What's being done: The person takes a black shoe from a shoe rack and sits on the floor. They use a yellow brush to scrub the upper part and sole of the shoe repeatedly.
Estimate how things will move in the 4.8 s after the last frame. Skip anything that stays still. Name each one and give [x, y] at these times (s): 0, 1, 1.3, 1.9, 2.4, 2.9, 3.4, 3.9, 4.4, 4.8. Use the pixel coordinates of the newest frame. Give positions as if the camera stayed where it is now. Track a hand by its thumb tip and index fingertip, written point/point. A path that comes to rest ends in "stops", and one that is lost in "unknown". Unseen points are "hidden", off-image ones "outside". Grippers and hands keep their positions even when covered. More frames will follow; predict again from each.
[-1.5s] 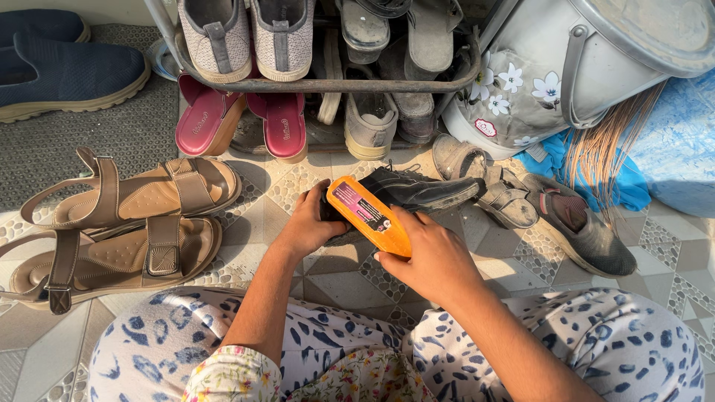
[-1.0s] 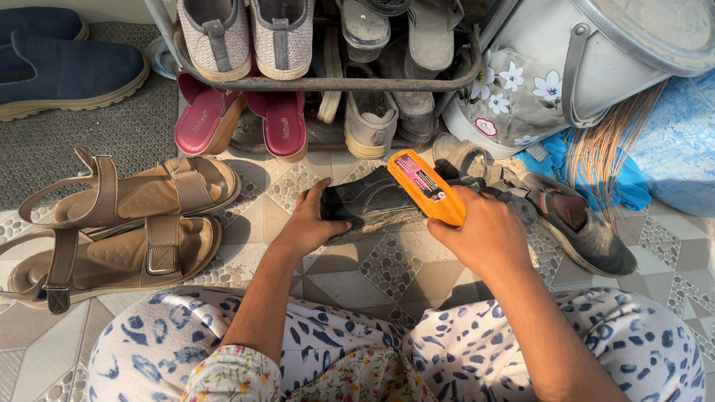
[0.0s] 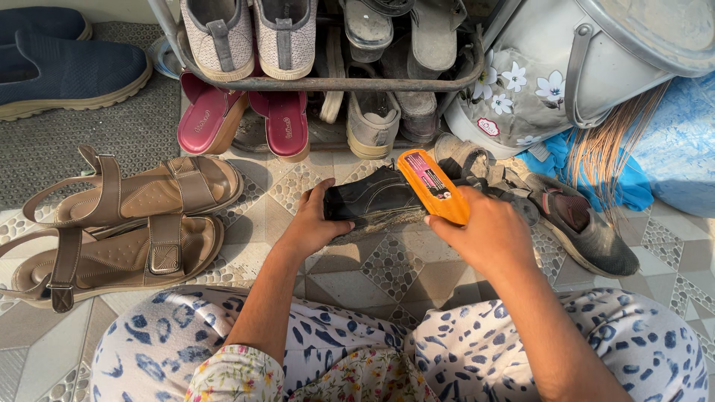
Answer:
yellow-orange shoe brush: [432, 186] [411, 193] [372, 216] [409, 193] [381, 209] [402, 197] [415, 191] [381, 210] [437, 184] [376, 210]
right hand: [427, 223]/[451, 195] [411, 227]/[436, 193] [382, 254]/[400, 205] [413, 228]/[434, 187] [391, 249]/[406, 200] [406, 234]/[425, 194] [415, 229]/[431, 193] [386, 251]/[403, 208] [431, 218]/[454, 182] [383, 250]/[401, 199]

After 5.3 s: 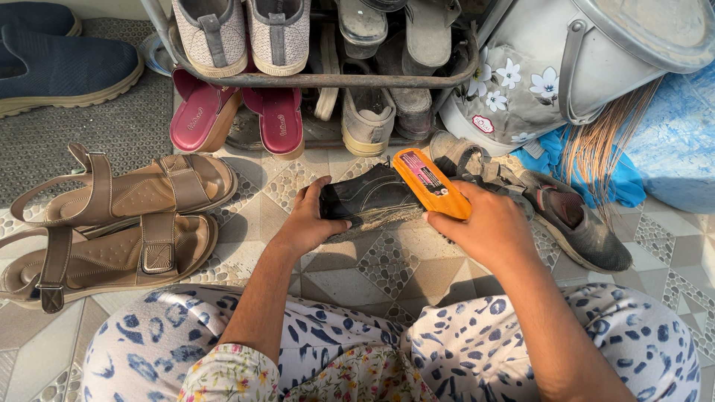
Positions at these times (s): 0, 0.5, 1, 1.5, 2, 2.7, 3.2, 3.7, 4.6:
yellow-orange shoe brush: [431, 184] [381, 206] [383, 207] [408, 193] [371, 214] [416, 191] [380, 210] [401, 198] [401, 197]
right hand: [426, 220]/[448, 184] [384, 249]/[403, 202] [382, 250]/[402, 205] [405, 232]/[425, 191] [374, 256]/[399, 208] [413, 231]/[433, 193] [385, 251]/[403, 203] [397, 236]/[419, 192] [400, 236]/[418, 196]

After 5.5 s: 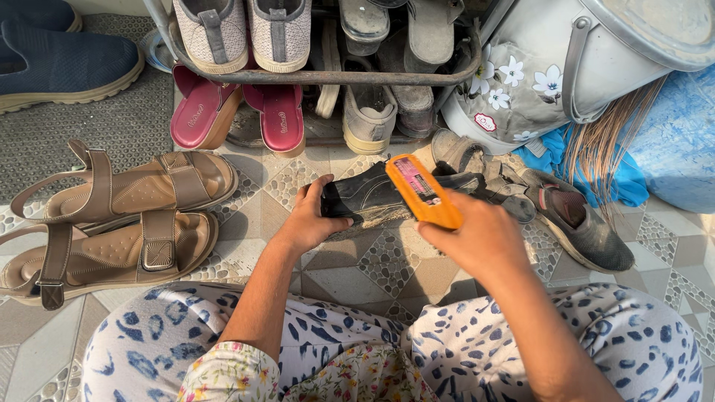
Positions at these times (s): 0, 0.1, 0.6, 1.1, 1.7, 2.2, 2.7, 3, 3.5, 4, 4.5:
yellow-orange shoe brush: [423, 192] [397, 202] [429, 188] [381, 212] [432, 188] [376, 215] [433, 187] [396, 202] [425, 191] [391, 207] [401, 199]
right hand: [420, 229]/[436, 191] [397, 244]/[413, 198] [426, 227]/[443, 188] [384, 253]/[404, 204] [426, 226]/[444, 188] [381, 256]/[400, 205] [430, 228]/[450, 188] [395, 246]/[416, 197] [425, 230]/[446, 190] [391, 249]/[412, 202] [404, 240]/[424, 196]

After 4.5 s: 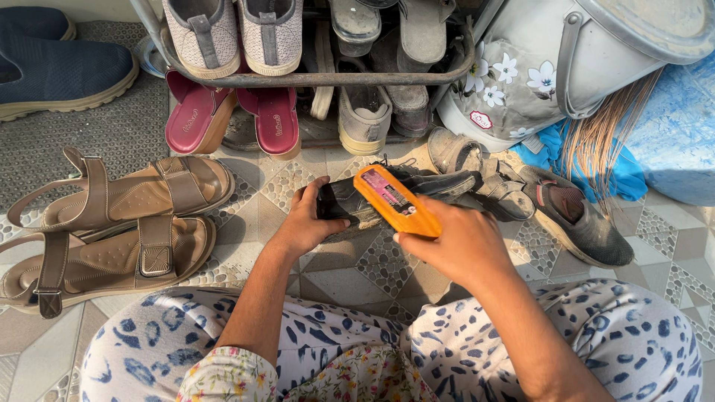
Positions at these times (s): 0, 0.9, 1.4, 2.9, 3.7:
yellow-orange shoe brush: [397, 201] [376, 207] [413, 193] [422, 196] [402, 192]
right hand: [399, 242]/[420, 197] [381, 248]/[403, 199] [410, 230]/[434, 188] [426, 234]/[444, 189] [406, 231]/[429, 184]

